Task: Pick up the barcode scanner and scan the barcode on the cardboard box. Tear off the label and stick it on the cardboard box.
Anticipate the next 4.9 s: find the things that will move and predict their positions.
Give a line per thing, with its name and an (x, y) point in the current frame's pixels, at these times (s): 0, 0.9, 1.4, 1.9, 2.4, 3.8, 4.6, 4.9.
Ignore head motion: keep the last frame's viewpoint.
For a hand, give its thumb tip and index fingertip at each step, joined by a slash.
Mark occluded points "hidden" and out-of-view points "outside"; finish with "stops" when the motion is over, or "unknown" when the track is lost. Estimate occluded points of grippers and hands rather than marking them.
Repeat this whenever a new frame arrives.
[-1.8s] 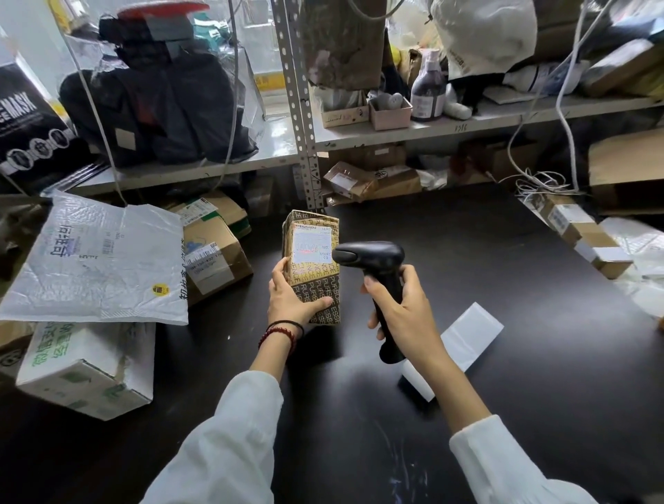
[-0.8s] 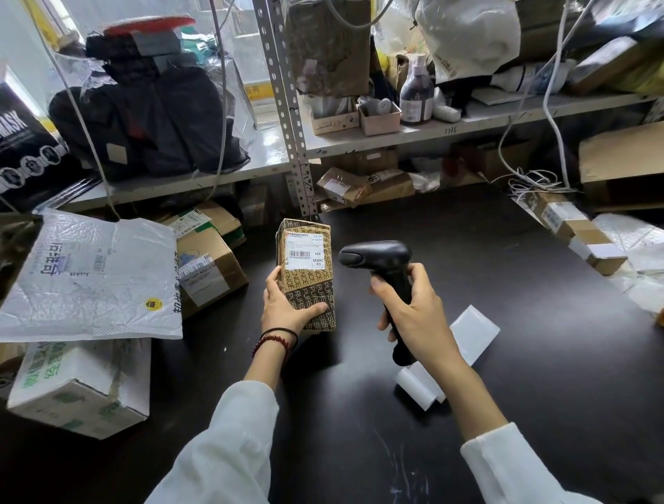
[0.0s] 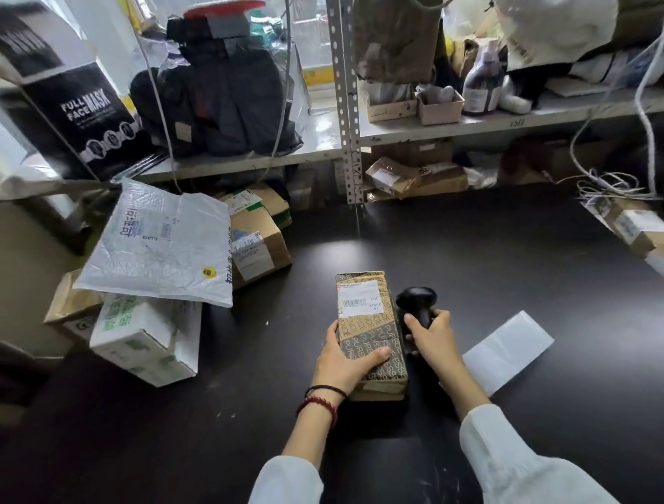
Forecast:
white label roll with trailing backing strip: (502, 356) (496, 362) (488, 362) (484, 361) (474, 356) (484, 348) stops
white sticker label with black characters: hidden hidden hidden hidden (467, 369) (444, 322) (372, 337) outside
left hand: (390, 351)/(343, 319) (471, 347)/(479, 339) (471, 354)/(481, 349) (475, 366)/(478, 354) (473, 363)/(474, 352) (451, 323)/(449, 312) (365, 341)/(333, 315) (368, 352)/(344, 327)
right hand: (403, 314)/(423, 314) (493, 352)/(494, 351) (468, 393)/(471, 359) (472, 388)/(473, 361) (473, 379)/(469, 353) (456, 321)/(460, 329) (368, 340)/(390, 305) (390, 330)/(391, 318)

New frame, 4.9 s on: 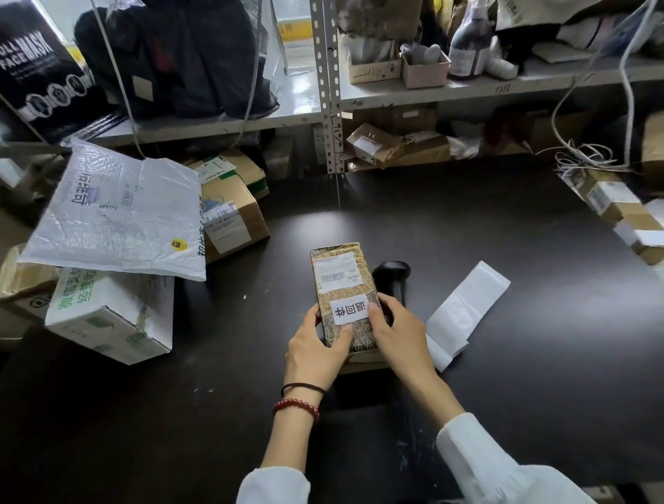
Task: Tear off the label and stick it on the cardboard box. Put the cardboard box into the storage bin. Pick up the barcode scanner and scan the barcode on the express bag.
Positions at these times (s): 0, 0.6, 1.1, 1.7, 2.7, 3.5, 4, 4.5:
patterned cardboard box: (348, 301) (427, 263) outside outside outside outside outside hidden
left hand: (349, 323)/(324, 299) (431, 313)/(392, 257) outside outside (574, 484)/(562, 455) (547, 483)/(547, 464) outside (552, 433)/(535, 411)
right hand: (371, 301)/(371, 289) (470, 294)/(471, 265) outside outside outside outside outside (638, 477)/(644, 453)

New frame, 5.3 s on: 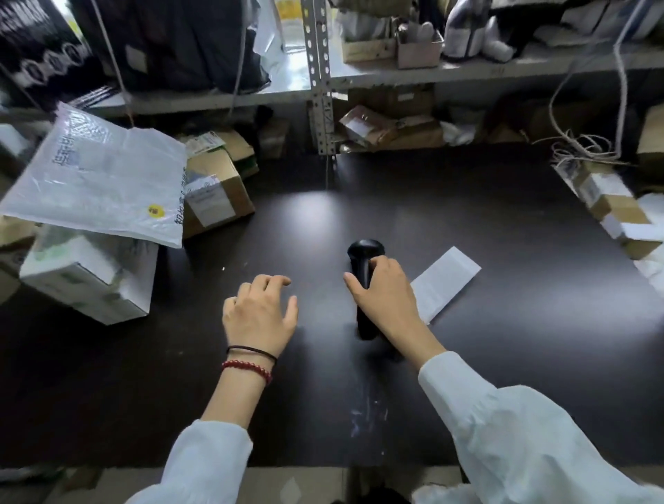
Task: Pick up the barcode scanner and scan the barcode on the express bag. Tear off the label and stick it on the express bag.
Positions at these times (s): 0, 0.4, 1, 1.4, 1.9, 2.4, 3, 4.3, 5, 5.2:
black barcode scanner: (364, 281) (311, 239) (166, 191) (170, 195) (225, 175) (322, 240) (335, 256) (327, 239) (362, 283) (359, 289)
white plastic express bag: (104, 179) (104, 179) (102, 177) (109, 181) (151, 136) (276, 226) (278, 232) (271, 231) (278, 280) (278, 276)
left hand: (290, 303)/(282, 287) (211, 253)/(202, 238) (55, 181)/(10, 163) (72, 172)/(32, 181) (121, 133)/(87, 121) (246, 219)/(231, 206) (239, 215)/(240, 197) (240, 216)/(238, 183) (257, 295)/(249, 270) (278, 276)/(275, 253)
right hand: (348, 273)/(372, 265) (303, 245)/(318, 240) (147, 186)/(162, 174) (148, 188)/(161, 181) (207, 167)/(218, 161) (307, 243)/(317, 231) (321, 258)/(328, 252) (313, 245)/(328, 242) (349, 276)/(365, 282) (361, 272)/(372, 270)

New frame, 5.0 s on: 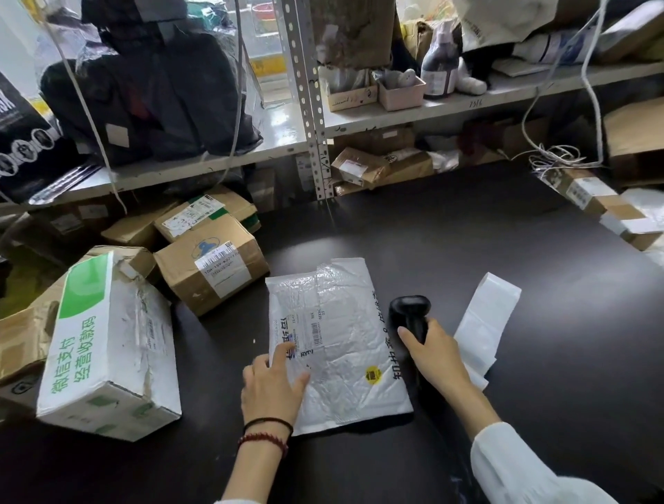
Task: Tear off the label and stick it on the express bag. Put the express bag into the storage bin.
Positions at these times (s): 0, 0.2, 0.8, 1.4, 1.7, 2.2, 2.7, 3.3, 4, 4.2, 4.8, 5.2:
black barcode scanner: (414, 328) (416, 337) (411, 312) (411, 312) (411, 312) (411, 312) (411, 312) (411, 312) (411, 312) (411, 312) (411, 312) hidden
white label roll with trailing backing strip: (485, 327) (485, 327) (495, 343) (488, 340) (484, 334) (483, 329) (488, 327) stops
white plastic express bag: (334, 346) (339, 343) (337, 340) (337, 340) (337, 340) (337, 340) (337, 340) (325, 342) (318, 358) (356, 320) outside outside
white sticker label with black characters: hidden hidden hidden hidden hidden (478, 349) (433, 310) (336, 353) outside stops
left hand: (308, 366)/(291, 339) (329, 341)/(320, 316) (472, 355)/(474, 355) (480, 363)/(475, 355) (463, 364)/(473, 353) (467, 352)/(472, 349) (432, 309)/(436, 306) (341, 344)/(322, 324) (279, 356)/(253, 346) (312, 322)/(295, 304) (656, 435)/outside outside
right hand: (403, 325)/(415, 327) (418, 319)/(425, 313) (480, 379)/(480, 348) (477, 372)/(484, 350) (475, 367)/(480, 345) (475, 360)/(485, 331) (481, 334)/(502, 313) (355, 357)/(371, 315) (343, 334)/(358, 322) (392, 308)/(406, 292) outside outside

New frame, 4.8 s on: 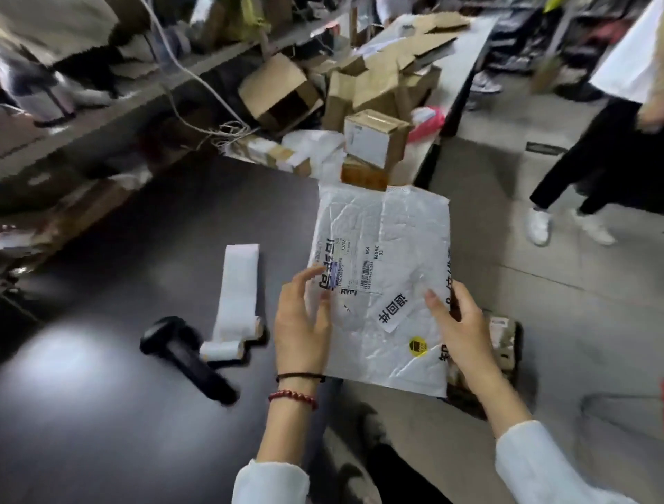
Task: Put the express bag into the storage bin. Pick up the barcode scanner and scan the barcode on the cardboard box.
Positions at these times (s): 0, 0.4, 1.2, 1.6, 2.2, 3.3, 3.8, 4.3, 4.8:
black barcode scanner: (185, 356) hidden hidden hidden hidden (186, 359) (119, 364) (88, 363) (87, 362)
white plastic express bag: (382, 288) (488, 278) (495, 330) (478, 350) (510, 310) hidden hidden hidden hidden
left hand: (323, 291)/(323, 267) (440, 279)/(432, 260) (470, 347)/(468, 318) (453, 359)/(455, 338) (467, 256)/(456, 252) (90, 461)/(77, 471) (45, 467)/(4, 467) outside outside
right hand: (425, 288)/(429, 277) (517, 291)/(524, 285) (516, 346)/(527, 332) (501, 371)/(505, 354) (494, 262)/(495, 258) (145, 362)/(177, 327) (112, 375)/(122, 344) (77, 373)/(87, 342) (80, 375)/(87, 345)

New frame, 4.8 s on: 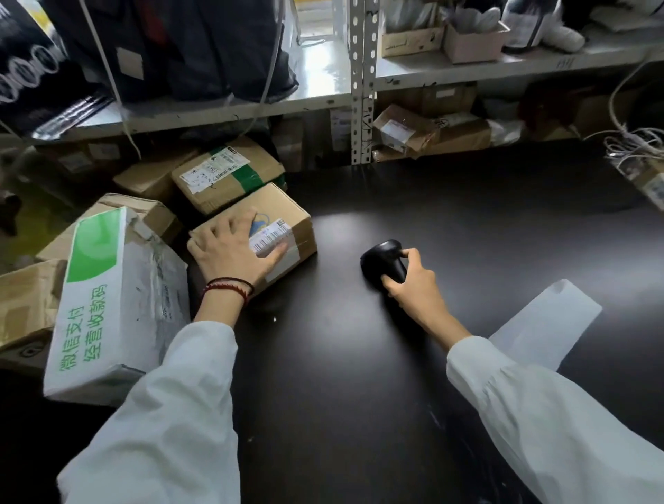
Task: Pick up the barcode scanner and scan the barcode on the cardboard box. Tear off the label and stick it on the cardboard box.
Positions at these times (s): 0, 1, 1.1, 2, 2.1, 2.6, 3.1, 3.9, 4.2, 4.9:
black barcode scanner: (387, 268) (421, 290) (421, 294) (474, 328) (478, 327) (435, 297) (421, 318) (417, 307) stops
white label roll with trailing backing strip: (545, 327) (545, 327) (545, 327) (545, 327) (545, 327) (545, 327) (545, 327) (526, 348) (517, 341) (513, 338)
brown cardboard box with blue logo: (254, 239) (311, 294) (308, 294) (311, 296) (311, 296) (328, 306) (327, 295) (321, 303) stops
left hand: (285, 241)/(248, 212) (331, 316)/(297, 255) (330, 317)/(296, 255) (332, 318)/(297, 258) (332, 317)/(297, 258) (351, 328)/(316, 266) (371, 327)/(349, 261) (523, 372)/(521, 349) (516, 367)/(519, 349) (503, 385)/(519, 372)
right hand: (382, 276)/(397, 258) (408, 297)/(422, 273) (409, 310)/(423, 283) (474, 372)/(481, 321) (479, 372)/(485, 318) (427, 308)/(446, 285) (433, 304)/(435, 295) (512, 390)/(510, 355) (509, 379)/(518, 353) (511, 377)/(516, 355)

